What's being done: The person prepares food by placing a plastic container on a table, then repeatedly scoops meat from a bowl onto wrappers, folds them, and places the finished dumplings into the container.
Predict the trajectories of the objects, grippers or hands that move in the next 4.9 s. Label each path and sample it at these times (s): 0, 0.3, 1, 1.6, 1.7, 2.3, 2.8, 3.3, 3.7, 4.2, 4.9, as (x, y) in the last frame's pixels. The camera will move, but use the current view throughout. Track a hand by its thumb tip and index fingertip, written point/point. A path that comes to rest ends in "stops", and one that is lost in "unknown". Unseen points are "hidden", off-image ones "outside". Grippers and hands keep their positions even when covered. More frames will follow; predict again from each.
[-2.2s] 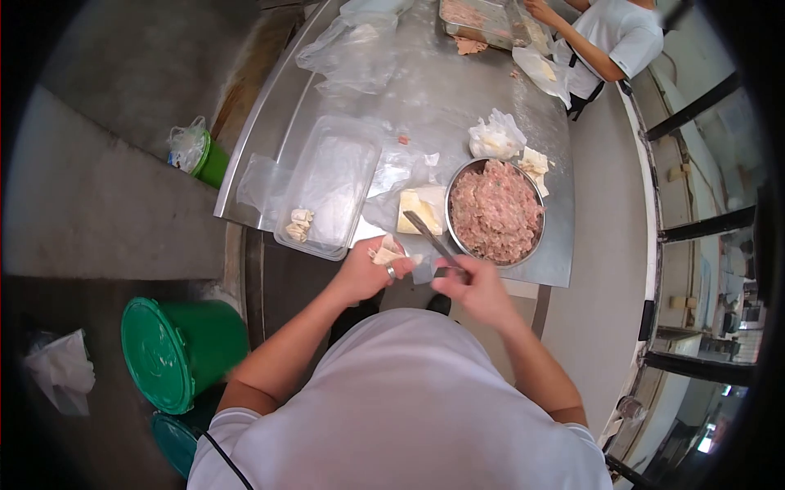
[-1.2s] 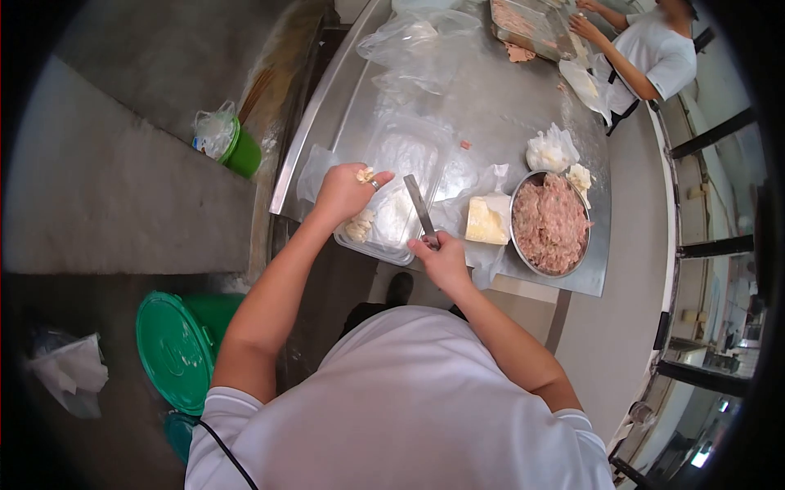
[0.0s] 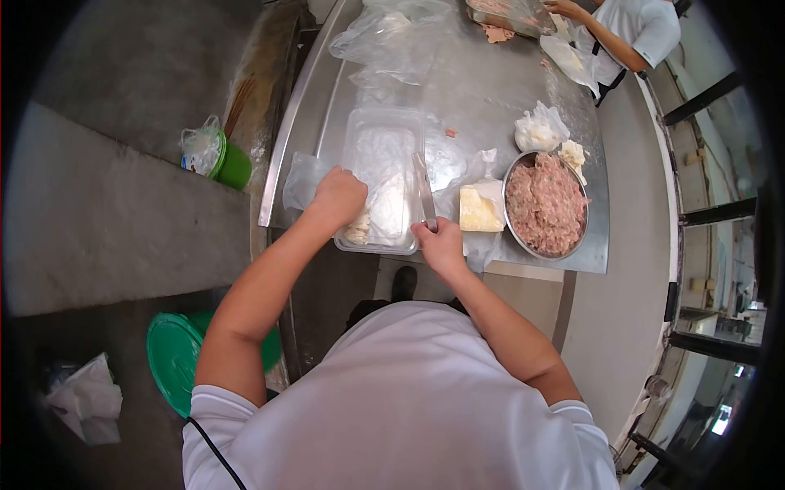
flat metal spreading knife: (426, 196) (427, 194) (425, 193) (428, 191) (427, 190) (537, 232) (565, 242) (570, 249) (564, 251) (560, 258) (554, 256)
wonton wrapper / dumpling: hidden hidden hidden hidden hidden hidden (490, 211) (495, 212) (505, 250) stops
left hand: (350, 201)/(350, 202) (353, 209)/(349, 207) (365, 230)/(360, 226) (347, 210)/(356, 207) (340, 213)/(351, 209) (495, 230)/(495, 221) (488, 213)/(487, 209) (482, 199)/(486, 192) (501, 230)/(505, 227) (490, 229)/(500, 228) (494, 233)/(504, 230)
right hand: (415, 226)/(420, 232) (417, 225)/(421, 232) (415, 220)/(419, 226) (417, 219)/(425, 227) (417, 218)/(426, 227) (532, 265)/(526, 269) (557, 265)/(551, 272) (581, 273)/(578, 264) (577, 274)/(570, 251) (579, 271)/(571, 262) (569, 268)/(562, 260)

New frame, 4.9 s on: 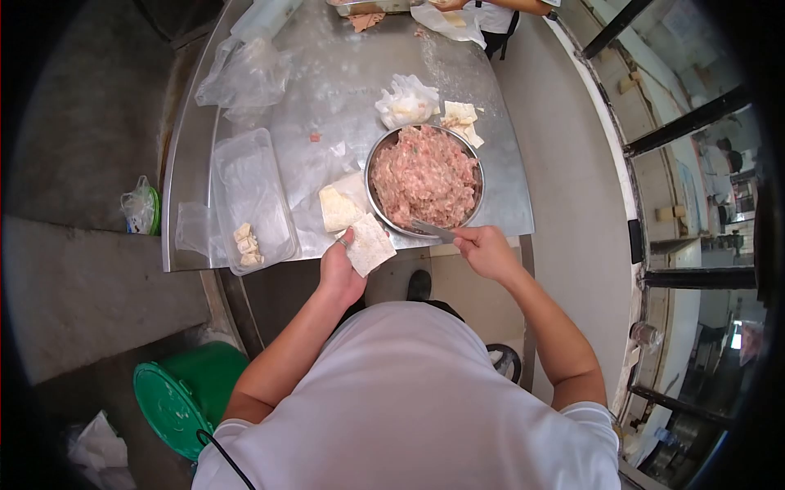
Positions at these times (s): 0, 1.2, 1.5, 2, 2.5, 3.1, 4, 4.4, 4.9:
flat metal spreading knife: (439, 232) (410, 230) (396, 217) (375, 222) (375, 245) (367, 208) (318, 219) (335, 218) (365, 203)
wonton wrapper / dumpling: (368, 244) (379, 212) (353, 210) (345, 201) (330, 235) (341, 257) (224, 204) (239, 221) (239, 221)
left hand: (350, 228)/(369, 221) (347, 192)/(376, 190) (325, 189)/(355, 182) (330, 211)/(346, 203) (358, 253)/(348, 237) (376, 271)/(356, 265) (237, 213)/(228, 214) (229, 223)/(227, 217) (247, 206)/(240, 200)
right hand: (460, 241)/(452, 234) (447, 259)/(431, 231) (440, 252)/(421, 226) (414, 249)/(399, 231) (447, 253)/(410, 242) (361, 252)/(363, 252) (324, 257)/(329, 260) (338, 255)/(342, 259) (366, 242)/(367, 247)

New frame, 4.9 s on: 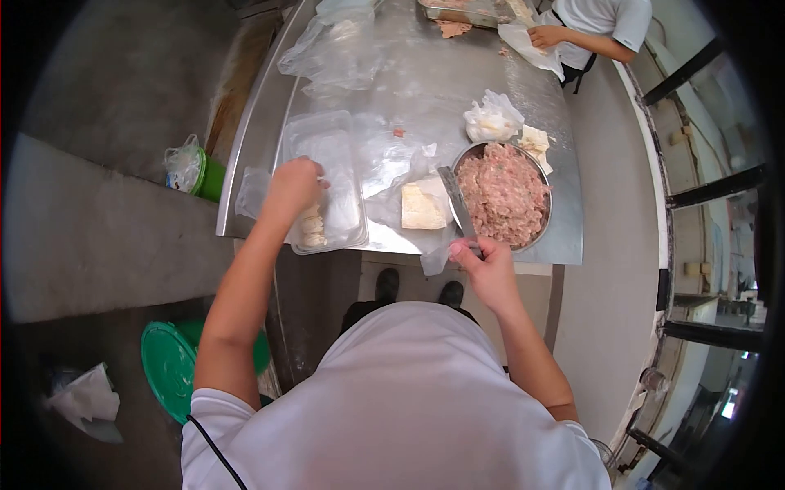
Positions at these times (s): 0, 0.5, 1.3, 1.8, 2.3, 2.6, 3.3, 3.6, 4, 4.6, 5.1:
flat metal spreading knife: (459, 208) (497, 226) (511, 238) (504, 240) (502, 243) (485, 241) (509, 242) (491, 238) (487, 244) (510, 244) (500, 247)
wonton wrapper / dumpling: hidden hidden (427, 233) (424, 238) (434, 236) (461, 230) (426, 213) (429, 236) (446, 243) (431, 229) (437, 249)
left hand: (324, 185)/(317, 178) (431, 221)/(429, 214) (416, 214)/(429, 211) (411, 217)/(428, 215) (419, 215)/(435, 212) (440, 211)/(457, 208) (405, 193)/(426, 190) (411, 217)/(428, 214) (431, 224)/(447, 223) (415, 210)/(431, 209) (425, 231)/(440, 230)
right hand: (454, 246)/(452, 250) (488, 261)/(485, 264) (529, 260)/(521, 247) (523, 259)/(519, 253) (513, 258)/(508, 253) (508, 268)/(505, 249) (528, 272)/(520, 247) (510, 260)/(504, 245) (508, 271)/(501, 254) (536, 275)/(528, 253) (523, 270)/(517, 258)

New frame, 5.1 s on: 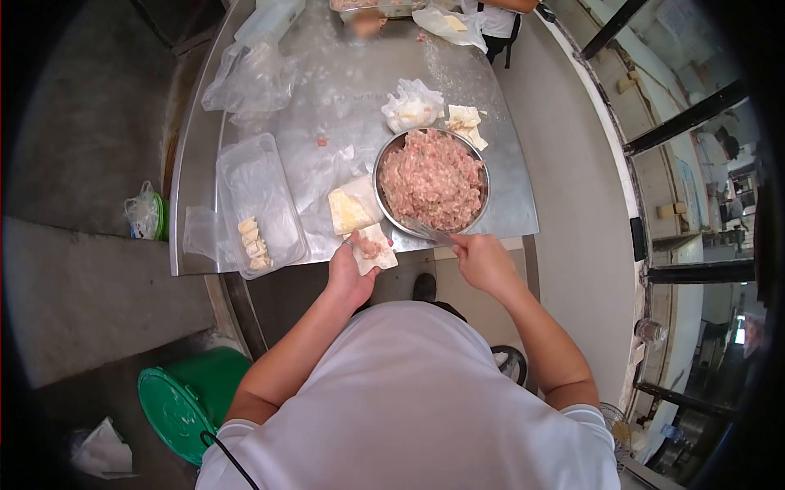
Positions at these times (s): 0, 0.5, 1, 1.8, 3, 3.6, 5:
flat metal spreading knife: (434, 234) (426, 237) (411, 245) (359, 247) (307, 218) (319, 227) (446, 222)
wonton wrapper / dumpling: (372, 249) (375, 247) (362, 230) (326, 233) (237, 232) (240, 198) (246, 213)
left hand: (355, 233)/(371, 229) (359, 234)/(377, 229) (334, 211)/(355, 208) (348, 248)/(338, 234) (258, 219)/(261, 233) (239, 206)/(236, 204) (357, 220)/(354, 212)
right hand: (463, 252)/(456, 241) (451, 255)/(441, 246) (448, 271)/(430, 248) (404, 268)/(381, 252) (322, 253)/(323, 249) (330, 262)/(331, 260) (446, 256)/(443, 252)

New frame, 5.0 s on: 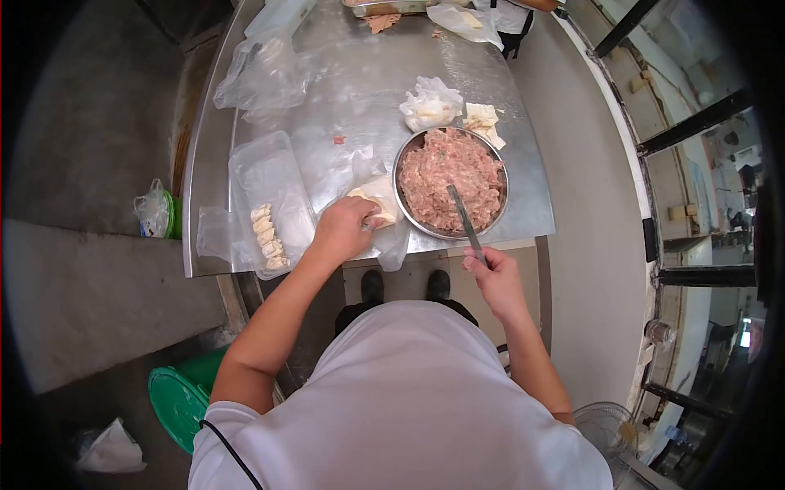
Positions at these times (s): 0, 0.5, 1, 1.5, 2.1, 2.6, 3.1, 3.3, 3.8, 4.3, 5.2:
flat metal spreading knife: (467, 224) (470, 221) (466, 230) (463, 225) (468, 231) (466, 224) (472, 234) (473, 241) (454, 262) (478, 250) (454, 227)
wonton wrapper / dumpling: hidden hidden (375, 208) (347, 194) (374, 231) (374, 232) (409, 263) (426, 255) (409, 245) (398, 247) (406, 254)
left hand: (378, 221)/(375, 213) (385, 224)/(381, 217) (380, 216)/(379, 212) (329, 188)/(337, 188) (346, 208)/(369, 200) (349, 213)/(372, 205) (395, 242)/(410, 244) (408, 236)/(426, 234) (384, 237)/(406, 229) (377, 235)/(397, 227) unknown
right hand: (467, 258)/(464, 254) (475, 255)/(471, 254) (470, 263)/(467, 259) (472, 254)/(466, 255) (497, 251)/(487, 240) (492, 245)/(486, 237) (496, 247)/(491, 243) (492, 251)/(484, 241) (492, 286)/(479, 263) (509, 267)/(495, 248) (479, 244)/(470, 233)

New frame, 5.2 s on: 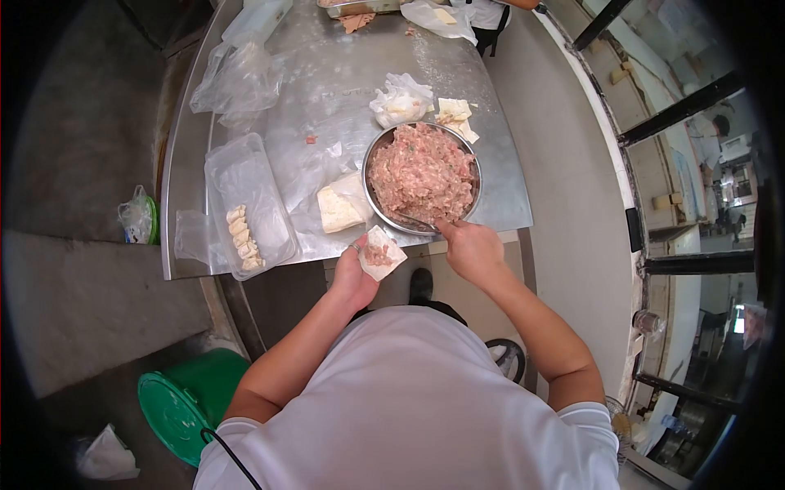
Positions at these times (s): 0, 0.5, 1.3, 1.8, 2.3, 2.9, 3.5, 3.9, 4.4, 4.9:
flat metal spreading knife: (424, 222) (429, 226) (417, 248) (419, 253) (452, 268) (483, 361) (507, 324) (511, 254) (431, 230) (318, 237)
wonton wrapper / dumpling: (376, 250) (381, 254) (390, 243) (390, 238) (437, 246) (467, 320) (471, 331) (481, 293) (358, 272) (196, 208)
right hand: (450, 238)/(441, 227) (454, 240)/(449, 232) (452, 271)/(437, 252) (456, 278)/(440, 257) (475, 304)/(471, 283) (491, 393)/(489, 372) (480, 360)/(481, 348) (500, 297)/(503, 286) (439, 274)/(439, 263) (332, 278)/(334, 271)

